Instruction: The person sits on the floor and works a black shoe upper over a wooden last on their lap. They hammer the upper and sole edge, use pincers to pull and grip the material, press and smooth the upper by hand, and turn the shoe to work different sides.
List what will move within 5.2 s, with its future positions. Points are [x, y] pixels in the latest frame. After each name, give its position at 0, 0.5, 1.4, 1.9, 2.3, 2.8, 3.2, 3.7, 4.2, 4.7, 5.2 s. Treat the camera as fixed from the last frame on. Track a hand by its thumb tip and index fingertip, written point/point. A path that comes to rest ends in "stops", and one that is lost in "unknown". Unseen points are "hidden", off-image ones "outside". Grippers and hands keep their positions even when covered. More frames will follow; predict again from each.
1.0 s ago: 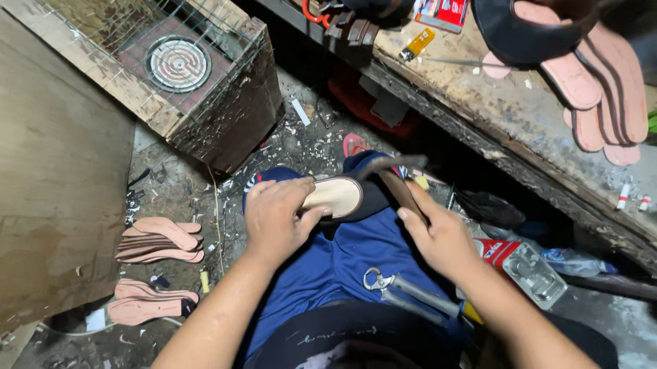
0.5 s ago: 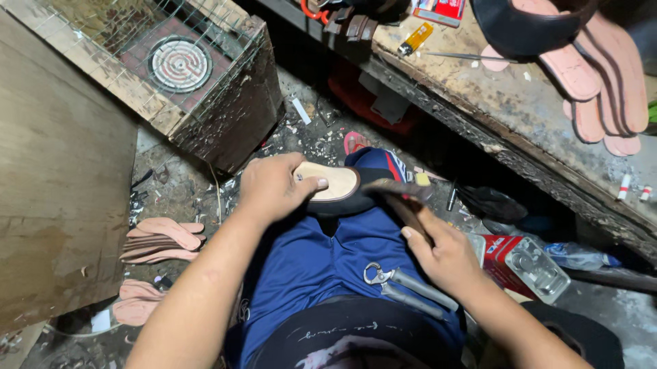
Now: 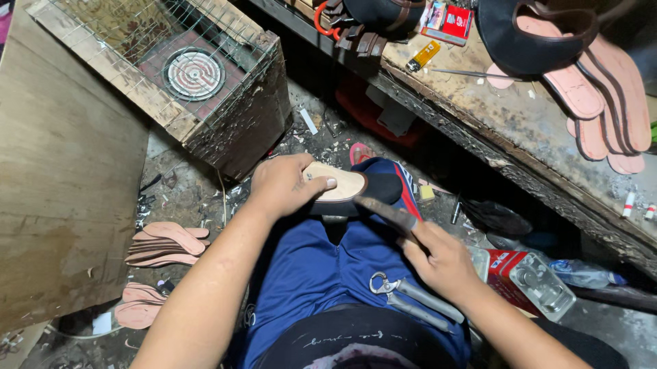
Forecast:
black shoe on a wooden last: [343, 190] [348, 197] [347, 195] [344, 187] [346, 201] [345, 220] [346, 209] [348, 199] [347, 208] [350, 203] [351, 201]
wooden-handled cobbler's hammer: [402, 227] [439, 203] [436, 199] [390, 223] [460, 207] [394, 213] [408, 218] [419, 243] [406, 202] [459, 199] [469, 208]
left hand: [332, 184]/[312, 174] [337, 202]/[318, 191] [336, 186]/[307, 185] [338, 171]/[307, 173] [335, 207]/[315, 176] [332, 250]/[333, 194] [330, 234]/[337, 193] [337, 234]/[338, 177] [340, 239]/[347, 186] stops
right hand: [407, 247]/[406, 222] [437, 231]/[445, 199] [437, 226]/[444, 196] [395, 244]/[397, 214] [459, 230]/[471, 202] [413, 243]/[416, 212] [412, 244]/[419, 219] [422, 261]/[421, 237] [415, 238]/[419, 201] [454, 231]/[473, 196] [459, 232]/[464, 202]

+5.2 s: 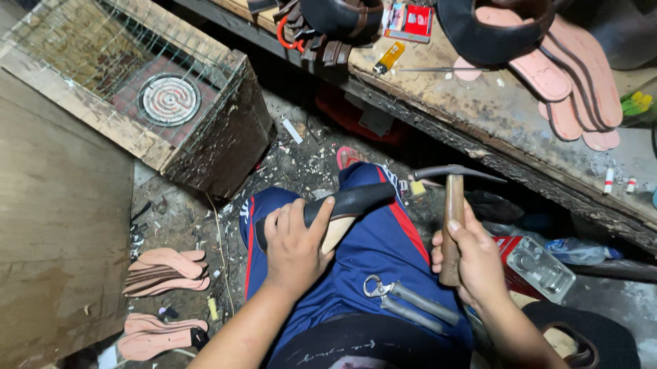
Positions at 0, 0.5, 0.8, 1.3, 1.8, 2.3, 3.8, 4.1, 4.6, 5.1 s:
black shoe on a wooden last: [335, 210] [291, 216] [253, 220] [243, 231] [235, 230] [239, 206] [342, 207] [343, 207] [351, 253] [334, 213]
wooden-handled cobbler's hammer: [454, 202] [373, 216] [336, 223] [326, 239] [318, 213] [336, 198] [434, 217] [442, 206] [524, 133] [530, 133]
left hand: [329, 250]/[330, 198] [310, 251]/[257, 197] [273, 231]/[250, 197] [269, 242]/[249, 208] [255, 240]/[224, 211] [274, 231]/[220, 185] [329, 216]/[333, 191] [334, 217]/[332, 188] [358, 282]/[353, 222] [339, 244]/[309, 187]
right hand: [446, 228]/[449, 197] [396, 253]/[393, 207] [377, 256]/[371, 207] [375, 253]/[367, 207] [349, 242]/[350, 198] [357, 230]/[354, 201] [438, 234]/[443, 213] [446, 222]/[453, 197] [530, 163]/[544, 139] [362, 253]/[358, 197]

